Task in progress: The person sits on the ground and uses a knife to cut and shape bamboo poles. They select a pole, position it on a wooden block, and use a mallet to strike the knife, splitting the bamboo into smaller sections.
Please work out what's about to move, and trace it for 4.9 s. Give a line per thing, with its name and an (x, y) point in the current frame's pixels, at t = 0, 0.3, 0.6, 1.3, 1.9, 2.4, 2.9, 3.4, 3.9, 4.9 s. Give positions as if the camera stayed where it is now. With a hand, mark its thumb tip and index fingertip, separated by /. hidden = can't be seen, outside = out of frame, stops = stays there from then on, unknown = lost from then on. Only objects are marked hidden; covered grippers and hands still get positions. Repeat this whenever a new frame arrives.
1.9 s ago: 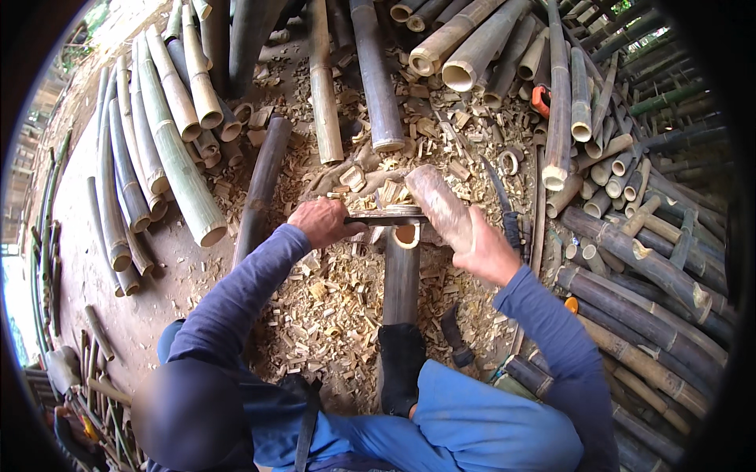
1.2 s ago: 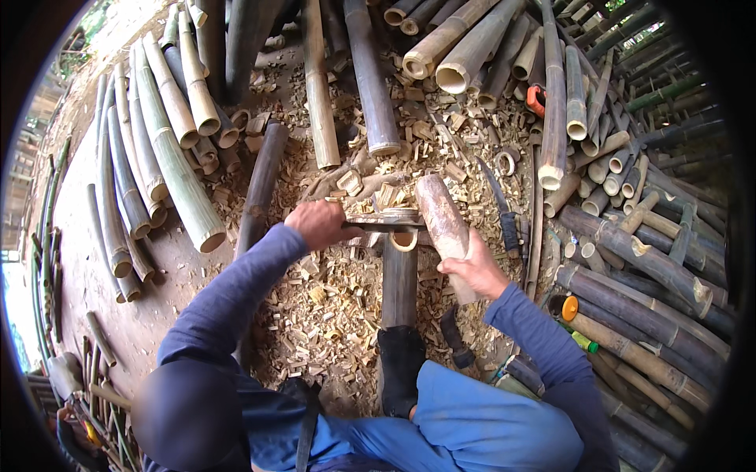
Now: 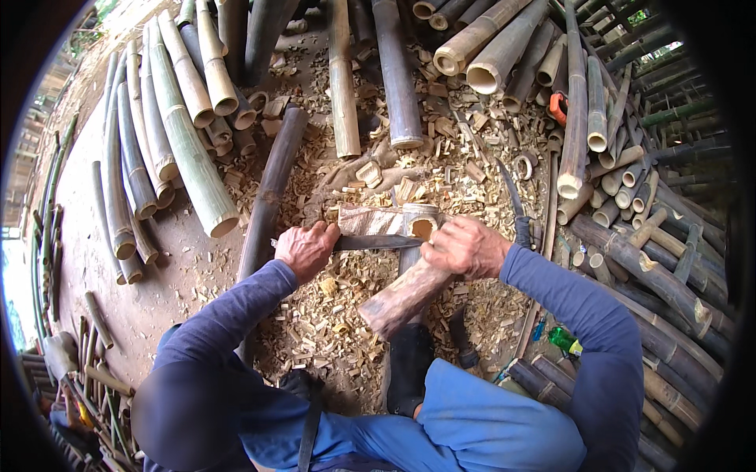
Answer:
straight knife with black handle: (357, 243) (355, 241) (335, 186) (372, 245) (375, 244) (348, 170) (307, 238) stops
wooden club mallet: (411, 291) (407, 285) (398, 309) (492, 262) (479, 282) (477, 284) (486, 295) stops
left hand: (325, 242)/(326, 236) (327, 239)/(326, 232) (328, 221)/(328, 224) (344, 244)/(341, 242) (344, 241)/(341, 237) (347, 200)/(331, 206) (314, 260)/(353, 240) unknown
right hand: (451, 261)/(431, 233) (446, 259)/(427, 232) (447, 304)/(421, 274) (514, 276)/(519, 248) (509, 272)/(505, 245) (476, 313)/(496, 286) (482, 327)/(499, 317) (484, 319)/(499, 310) (455, 359)/(465, 342) (475, 242)/(469, 229)

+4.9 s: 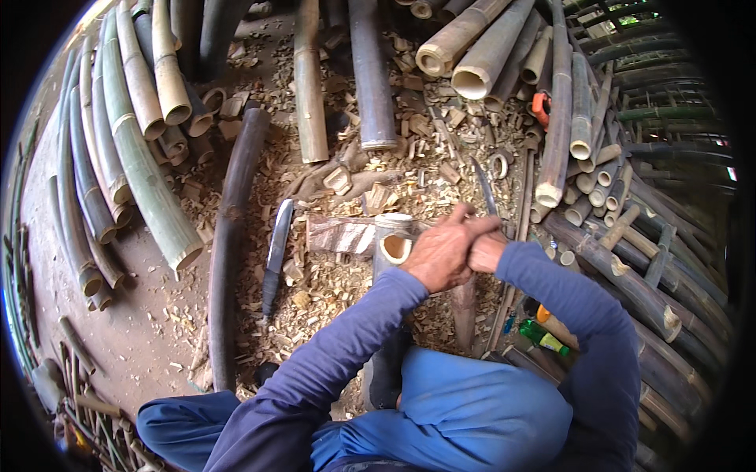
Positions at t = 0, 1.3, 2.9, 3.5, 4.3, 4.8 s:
curved carving knife with wrapped handle: hidden (357, 305) (349, 286) (348, 281) (360, 261) (350, 280)
left hand: (465, 261)/(494, 220) (326, 323)/(321, 310) (337, 319)/(316, 310) (311, 299)/(302, 283) (322, 271)/(319, 270) (343, 316)/(318, 298)
right hand: (450, 249)/(443, 235) (382, 273)/(362, 285) (368, 257)/(355, 261) (374, 265)/(357, 267) (382, 251)/(368, 248) (367, 254)/(355, 259)

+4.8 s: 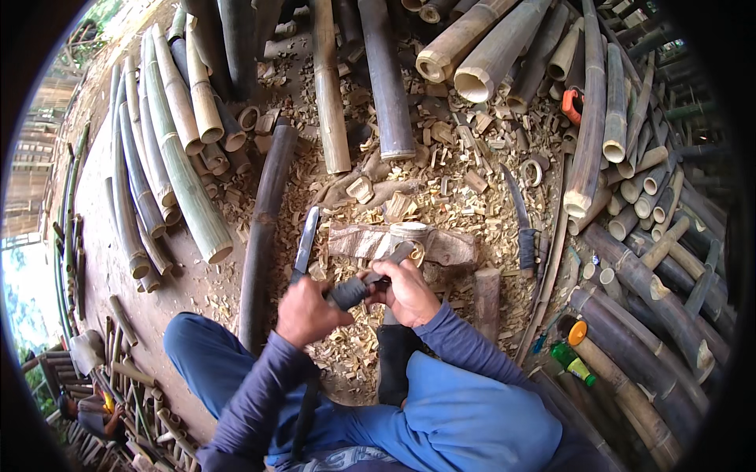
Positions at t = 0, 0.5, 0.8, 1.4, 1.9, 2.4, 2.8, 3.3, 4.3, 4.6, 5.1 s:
curved carving knife with wrapped handle: (360, 286) (396, 313) (466, 275) (468, 252) (470, 227) (461, 270) (445, 305) (428, 304) (368, 310) (353, 254) (414, 323)
left hand: (349, 318)/(331, 300) (370, 355)/(361, 351) (461, 301)/(498, 274) (468, 270)/(490, 229) (454, 239)/(463, 183) (476, 284)/(484, 209) (444, 315)/(480, 264) (430, 329)/(466, 300) (334, 324)/(329, 315) (316, 255)/(319, 243) (420, 348)/(403, 334)
right hand: (377, 262)/(368, 265) (389, 303)/(377, 302) (455, 275)/(453, 267) (449, 242)/(453, 242) (443, 225)/(445, 211) (473, 277)/(454, 254) (430, 318)/(419, 277) (422, 311)/(416, 279) (387, 291)/(374, 292) (382, 258)/(363, 259) (415, 279)/(414, 300)

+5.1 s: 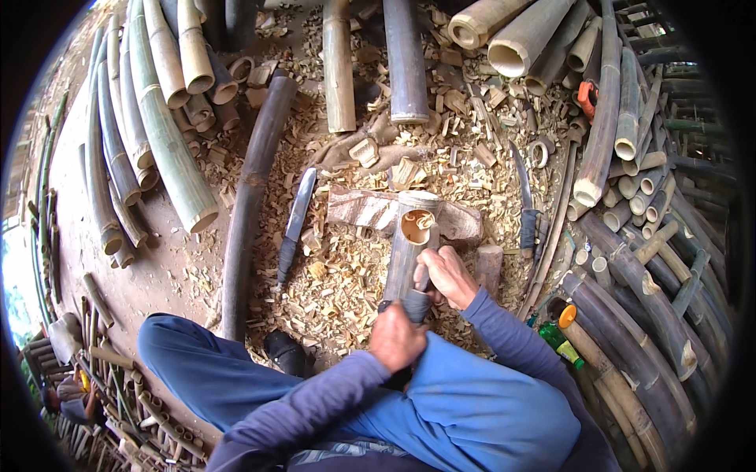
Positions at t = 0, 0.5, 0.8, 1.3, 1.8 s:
curved carving knife with wrapped handle: (417, 300) (368, 250) (398, 239) (475, 258) (468, 185)
left hand: (422, 326)/(404, 310) (335, 264)/(326, 256) (391, 253)/(380, 249) (472, 280)/(515, 248) (483, 207)/(434, 144)
right hand: (422, 254)/(419, 275) (396, 231)/(376, 240) (408, 233)/(400, 240) (459, 246)/(464, 234) (437, 189)/(449, 181)

